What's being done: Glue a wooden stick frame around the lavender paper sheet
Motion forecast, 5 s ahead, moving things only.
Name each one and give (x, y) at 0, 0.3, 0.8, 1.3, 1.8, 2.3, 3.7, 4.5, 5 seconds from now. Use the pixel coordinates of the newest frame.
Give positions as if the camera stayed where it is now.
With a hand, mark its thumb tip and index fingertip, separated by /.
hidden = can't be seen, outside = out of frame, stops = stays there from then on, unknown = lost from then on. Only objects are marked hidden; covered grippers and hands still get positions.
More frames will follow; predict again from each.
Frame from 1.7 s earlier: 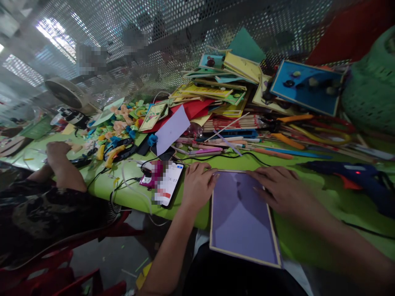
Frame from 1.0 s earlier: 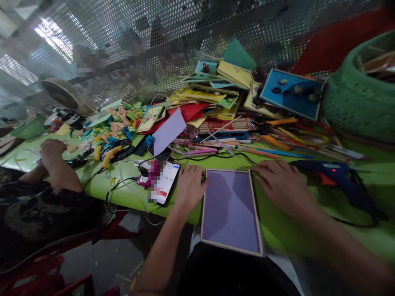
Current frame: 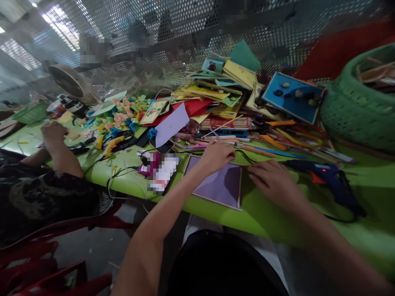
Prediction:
left hand: (232, 157)/(233, 158) (209, 145)/(210, 146) (205, 143)/(205, 144) (205, 144)/(205, 145) (211, 153)/(211, 154) (210, 158)/(212, 159) stops
right hand: (250, 174)/(243, 170) (250, 176)/(240, 170) (248, 178)/(240, 169) (241, 187)/(241, 168) (241, 186)/(239, 167) (243, 186)/(241, 167) (240, 185)/(239, 167) (243, 186)/(244, 170) (244, 186)/(243, 171)

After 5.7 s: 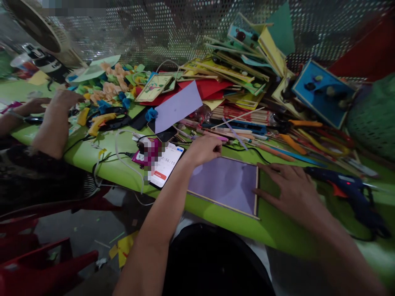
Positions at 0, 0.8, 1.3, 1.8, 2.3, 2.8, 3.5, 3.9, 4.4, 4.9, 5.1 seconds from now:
lavender sheet with wooden stick frame: (224, 183) (223, 184) (223, 182) (224, 183) (224, 183) (224, 183) (232, 186) (232, 187) (225, 190) stops
left hand: (217, 153)/(219, 154) (217, 154)/(219, 154) (217, 153)/(219, 154) (218, 154)/(219, 154) (217, 154)/(219, 154) (217, 154)/(219, 154) (226, 155)/(227, 156) (228, 135)/(226, 142) (216, 120)/(218, 130) (213, 117)/(215, 128) (213, 117)/(215, 128)
right hand: (255, 187)/(257, 165) (257, 188)/(260, 170) (257, 189)/(259, 170) (256, 193)/(257, 172) (256, 197)/(257, 172) (254, 197)/(255, 172) (257, 185)/(254, 165) (258, 183)/(255, 166) (228, 176)/(226, 163) (227, 161)/(226, 157) (229, 158)/(230, 160)

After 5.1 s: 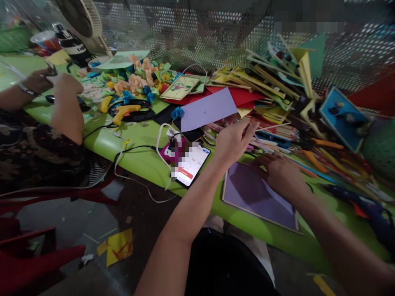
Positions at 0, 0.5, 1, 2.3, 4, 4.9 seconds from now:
lavender sheet with wooden stick frame: (259, 194) (259, 195) (263, 192) (276, 194) (269, 199) (266, 206)
left hand: (258, 123)/(253, 134) (257, 123)/(254, 134) (252, 126)/(248, 133) (267, 150)/(266, 153) (264, 157)/(268, 155) (255, 159)/(262, 156)
right hand: (256, 164)/(254, 167) (255, 163)/(255, 167) (268, 164)/(266, 164) (301, 172)/(296, 164) (270, 163)/(271, 159) (269, 170)/(269, 171)

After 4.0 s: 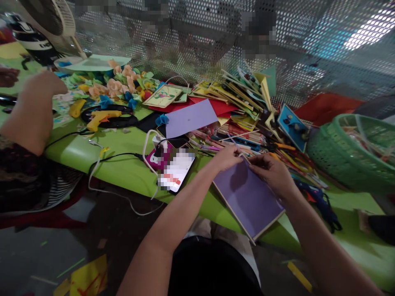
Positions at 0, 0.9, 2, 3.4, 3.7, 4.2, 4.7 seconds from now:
lavender sheet with wooden stick frame: (249, 197) (246, 204) (244, 207) (241, 196) (243, 200) (237, 196) (226, 190)
left hand: (242, 160)/(245, 158) (235, 163)/(240, 159) (237, 164)/(241, 164) (245, 169)/(246, 166) (243, 177)/(245, 171) (243, 166)/(242, 161) (228, 168)/(233, 166)
right hand: (247, 165)/(248, 161) (247, 171)/(246, 172) (245, 174)/(244, 172) (271, 199)/(266, 193) (268, 196)/(262, 194) (265, 193)/(257, 190) (250, 204)/(249, 203)

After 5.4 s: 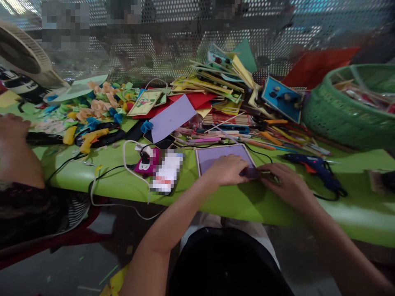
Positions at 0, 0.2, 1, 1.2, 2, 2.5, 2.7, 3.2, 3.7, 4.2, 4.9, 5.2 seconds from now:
dark blue hot glue gun: (315, 164) (315, 164) (315, 164) (315, 164) (314, 164) (336, 162) (354, 171) (338, 180) (306, 183) (299, 191) (293, 194) (292, 193)
right hand: (260, 177)/(255, 172) (265, 177)/(256, 173) (264, 177)/(254, 174) (265, 178)/(255, 174) (319, 172)/(322, 163) (339, 173)/(348, 157) (346, 185)/(344, 175) (331, 193)/(330, 194) (297, 195)/(295, 196) (289, 199)/(292, 197) (285, 200)/(288, 200) (284, 200)/(288, 199)

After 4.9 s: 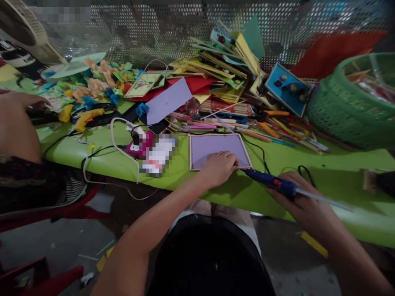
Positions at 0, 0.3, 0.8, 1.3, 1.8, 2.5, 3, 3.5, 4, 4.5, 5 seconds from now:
dark blue hot glue gun: (279, 184) (278, 183) (279, 184) (277, 184) (283, 185) (272, 185) (277, 185) (283, 185) (283, 185) (269, 186) (284, 186)
right hand: (270, 190)/(274, 190) (269, 190)/(273, 189) (270, 189)/(273, 189) (268, 188)/(273, 190) (274, 190)/(280, 191) (264, 189)/(269, 192) (268, 190)/(274, 193) (274, 189)/(282, 194) (275, 189)/(280, 192) (262, 191)/(267, 193) (275, 190)/(282, 194)

